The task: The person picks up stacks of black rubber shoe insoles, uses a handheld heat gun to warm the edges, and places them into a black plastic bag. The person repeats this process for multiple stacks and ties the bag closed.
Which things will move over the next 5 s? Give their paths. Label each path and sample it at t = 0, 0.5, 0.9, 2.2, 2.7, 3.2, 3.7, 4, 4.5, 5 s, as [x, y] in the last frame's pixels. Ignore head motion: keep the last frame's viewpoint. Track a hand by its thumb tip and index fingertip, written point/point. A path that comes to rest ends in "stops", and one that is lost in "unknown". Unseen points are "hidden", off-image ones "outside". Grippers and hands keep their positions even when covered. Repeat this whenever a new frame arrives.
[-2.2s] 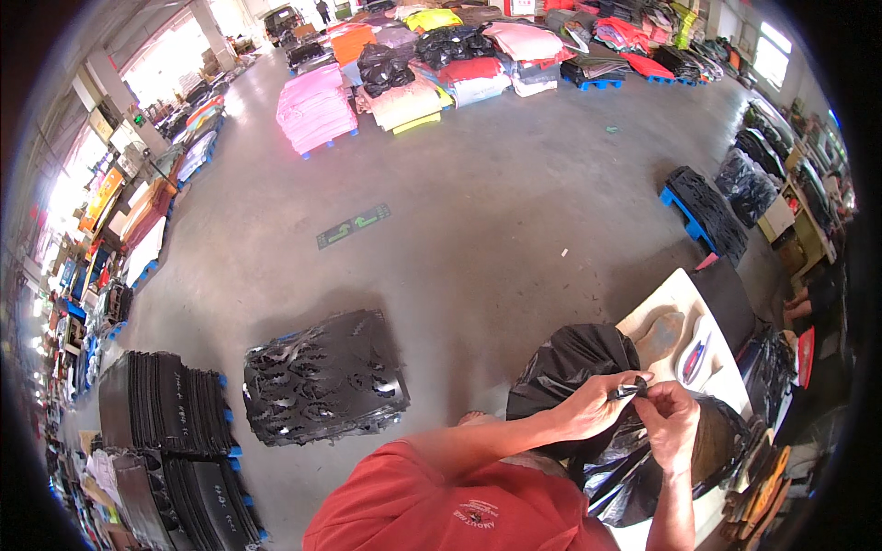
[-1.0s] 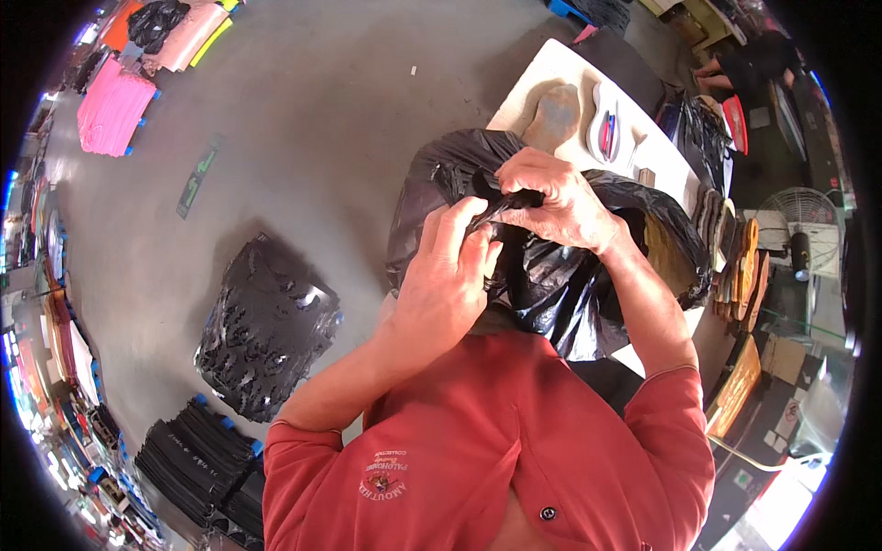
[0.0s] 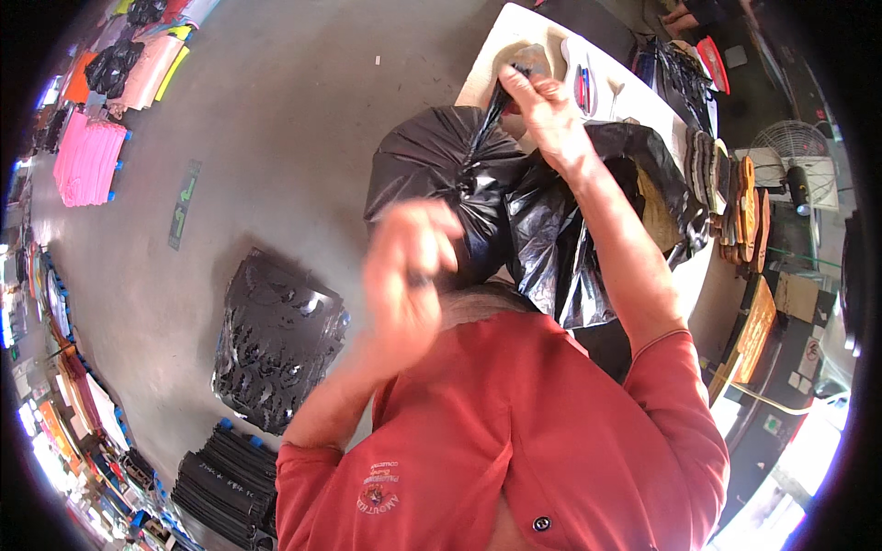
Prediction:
black plastic bag: [444, 186] [495, 216] [490, 220] [548, 218] [526, 203] [533, 186] [532, 191] [521, 194] [511, 205] [515, 186]
black plastic bag of insoles: [606, 220] [606, 220] [606, 220] [657, 240] [661, 263] [635, 235] [621, 256] [615, 248] [613, 238] [608, 247]
left hand: [431, 241]/[445, 243] [465, 194]/[466, 141] [472, 161]/[478, 145] [509, 140]/[495, 196] [583, 255]/[586, 241] [596, 243]/[603, 222] [603, 218]/[598, 226] [592, 211]/[577, 214] [579, 233]/[583, 222] [557, 246]/[588, 225]
right hand: [495, 80]/[489, 105] [530, 103]/[503, 135] [535, 203]/[536, 164] [761, 270]/[742, 283] [652, 185]/[619, 223] [615, 232]/[619, 239] [615, 233]/[615, 212] [630, 247]/[640, 250] [570, 275]/[577, 280] [582, 210]/[563, 205]

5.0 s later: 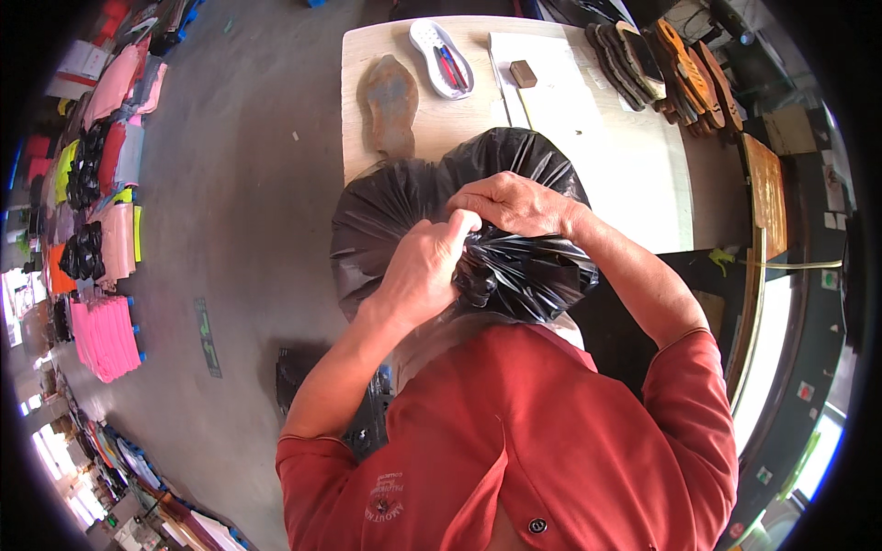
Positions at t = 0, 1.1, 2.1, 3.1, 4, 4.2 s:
black plastic bag of insoles: [521, 227] [522, 219] [504, 227] [518, 210] [512, 210] [510, 217]
left hand: [464, 259]/[477, 225] [462, 263]/[473, 247] [449, 234]/[457, 256] [458, 221]/[447, 195] [494, 259]/[481, 228] [475, 242]/[474, 229]
right hand: [468, 211]/[454, 214] [465, 202]/[471, 234] [495, 139]/[500, 183] [467, 218]/[468, 230] [429, 223]/[422, 221] [458, 253]/[439, 204]

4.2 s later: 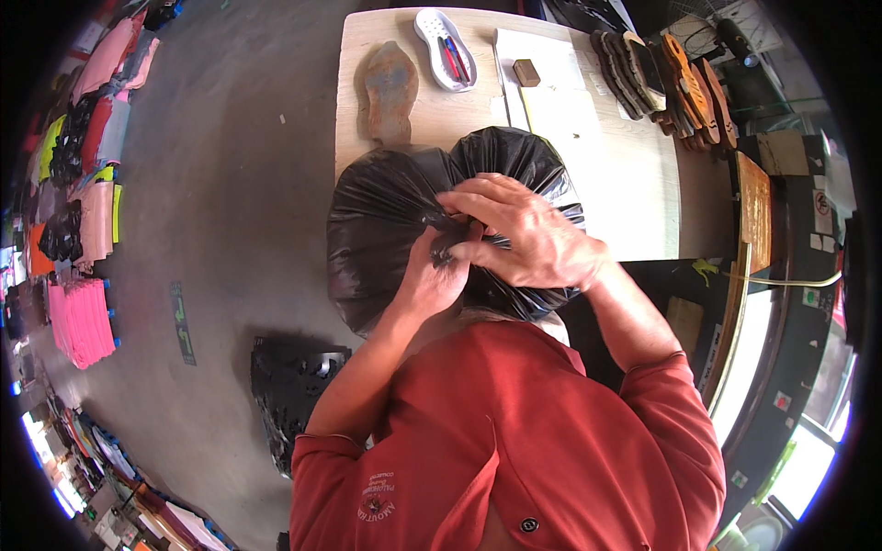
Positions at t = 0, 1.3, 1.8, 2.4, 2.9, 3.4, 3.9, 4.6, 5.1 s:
left hand: [474, 240]/[473, 226] [458, 261]/[474, 231] [455, 242]/[460, 214] [461, 233]/[466, 217] [457, 239]/[462, 221] [468, 237]/[462, 216] [447, 254]/[470, 226] [474, 253]/[459, 246] [480, 271]/[461, 268]
right hand: [461, 251]/[444, 199] [476, 244]/[465, 212] [474, 231]/[476, 212] [470, 236]/[474, 210] [474, 228]/[480, 213] [478, 238]/[482, 218] [479, 240]/[480, 221] [553, 229]/[557, 218] [582, 236]/[568, 233]

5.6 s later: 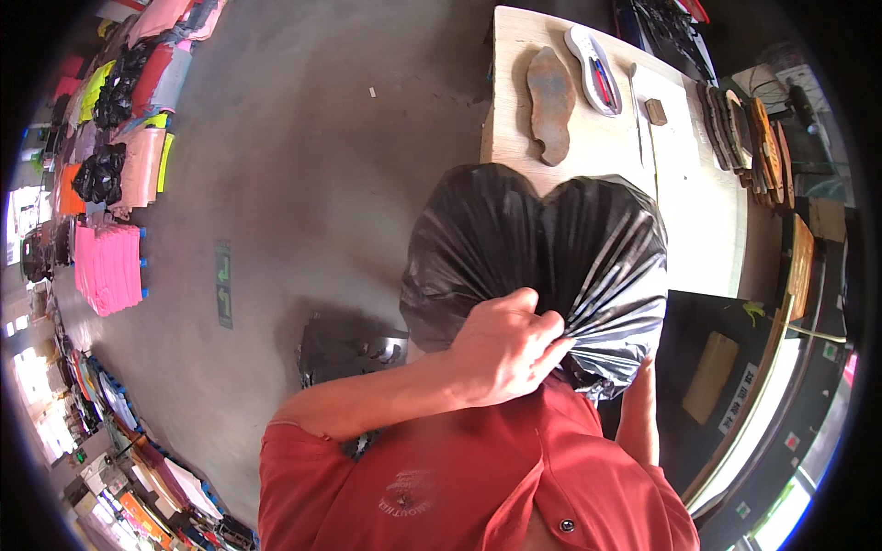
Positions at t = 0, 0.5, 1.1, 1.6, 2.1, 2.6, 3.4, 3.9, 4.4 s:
black plastic bag: [471, 251] [280, 284] [337, 290] [368, 210] [380, 180] [377, 186] [377, 186] [377, 186] hidden
black plastic bag of insoles: [604, 275] [368, 241] [389, 260] [422, 201] [428, 190] [417, 200] [417, 200] [417, 200] hidden
left hand: [565, 342]/[537, 344] [334, 301]/[319, 317] [362, 289]/[353, 295] [395, 219]/[387, 225] [401, 195]/[396, 192] [436, 264]/[435, 270] [433, 317]/[430, 319] [560, 340]/[554, 337] [625, 309]/[620, 308]
right hand: [682, 300]/[672, 281] [474, 195]/[473, 172] [487, 170]/[486, 148] [494, 174]/[490, 159] [496, 182]/[492, 166] [488, 179]/[488, 164] outside/[649, 547] outside [710, 398]/[716, 387]

